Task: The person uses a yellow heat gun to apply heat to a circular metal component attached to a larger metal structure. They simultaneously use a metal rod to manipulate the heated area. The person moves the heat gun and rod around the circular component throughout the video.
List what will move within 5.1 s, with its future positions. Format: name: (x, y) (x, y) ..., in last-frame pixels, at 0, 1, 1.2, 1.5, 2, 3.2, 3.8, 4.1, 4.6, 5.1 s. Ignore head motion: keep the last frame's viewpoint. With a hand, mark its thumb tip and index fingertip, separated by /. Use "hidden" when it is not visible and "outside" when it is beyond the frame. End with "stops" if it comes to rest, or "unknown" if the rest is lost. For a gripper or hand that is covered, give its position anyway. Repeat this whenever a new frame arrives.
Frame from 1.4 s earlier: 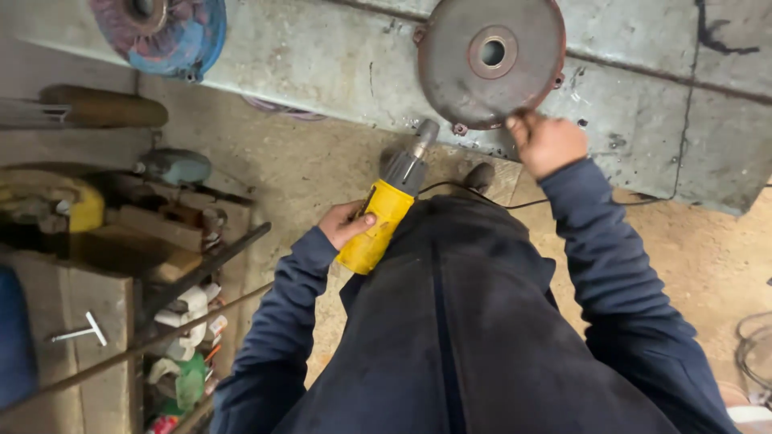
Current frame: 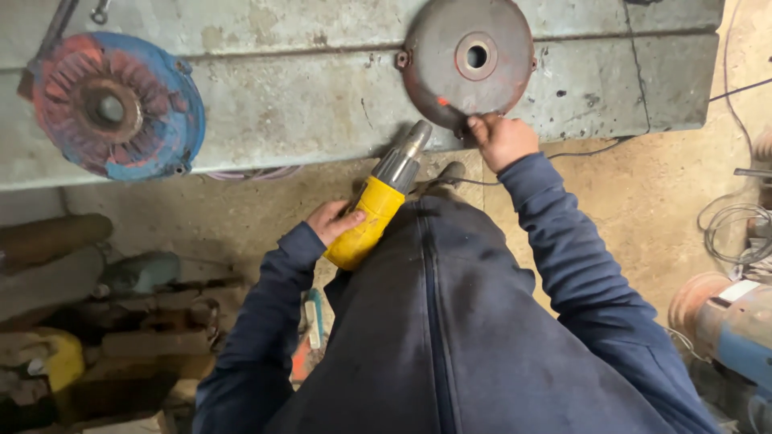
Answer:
yellow heat gun: (379, 203) (372, 205) (370, 206) (375, 207) (382, 210) (397, 201) (506, 176) (500, 155) (499, 151) (508, 142)
thin metal rod tool: (462, 113) (458, 112) (456, 109) (457, 101) (481, 108) (518, 100) (518, 37) (509, 33) (516, 32) (523, 39)
left hand: (362, 215)/(368, 215) (357, 217)/(364, 218) (358, 218)/(362, 218) (363, 221)/(370, 215) (368, 226)/(371, 217) (378, 217)/(388, 208) (495, 178)/(501, 183) (492, 167)/(501, 171) (484, 153)/(499, 153) (493, 152)/(505, 151)
right hand: (474, 120)/(480, 127) (468, 125)/(486, 126) (467, 118)/(486, 121) (469, 111)/(485, 104) (476, 111)/(482, 95) (519, 115)/(529, 117) (528, 42)/(534, 50) (529, 43)/(529, 49) (530, 40)/(529, 42) (534, 40)/(533, 42)

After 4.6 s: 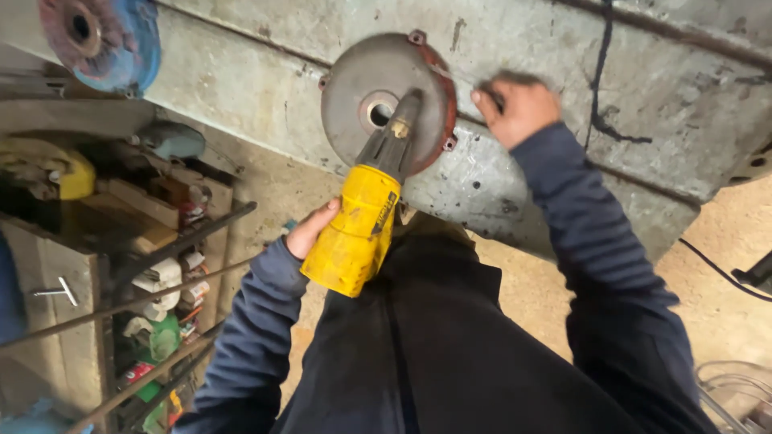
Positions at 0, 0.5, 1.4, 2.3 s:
yellow heat gun: (365, 205) (375, 202) (358, 187) (352, 196)
thin metal rod tool: (468, 83) (478, 94) (465, 88) (452, 31)
left hand: (337, 203)/(373, 206) (340, 207)/(375, 208) (320, 172)/(357, 177) (320, 193)/(359, 199)
right hand: (474, 101)/(487, 100) (483, 102)/(495, 102) (476, 101)/(488, 102) (463, 53)/(481, 55)

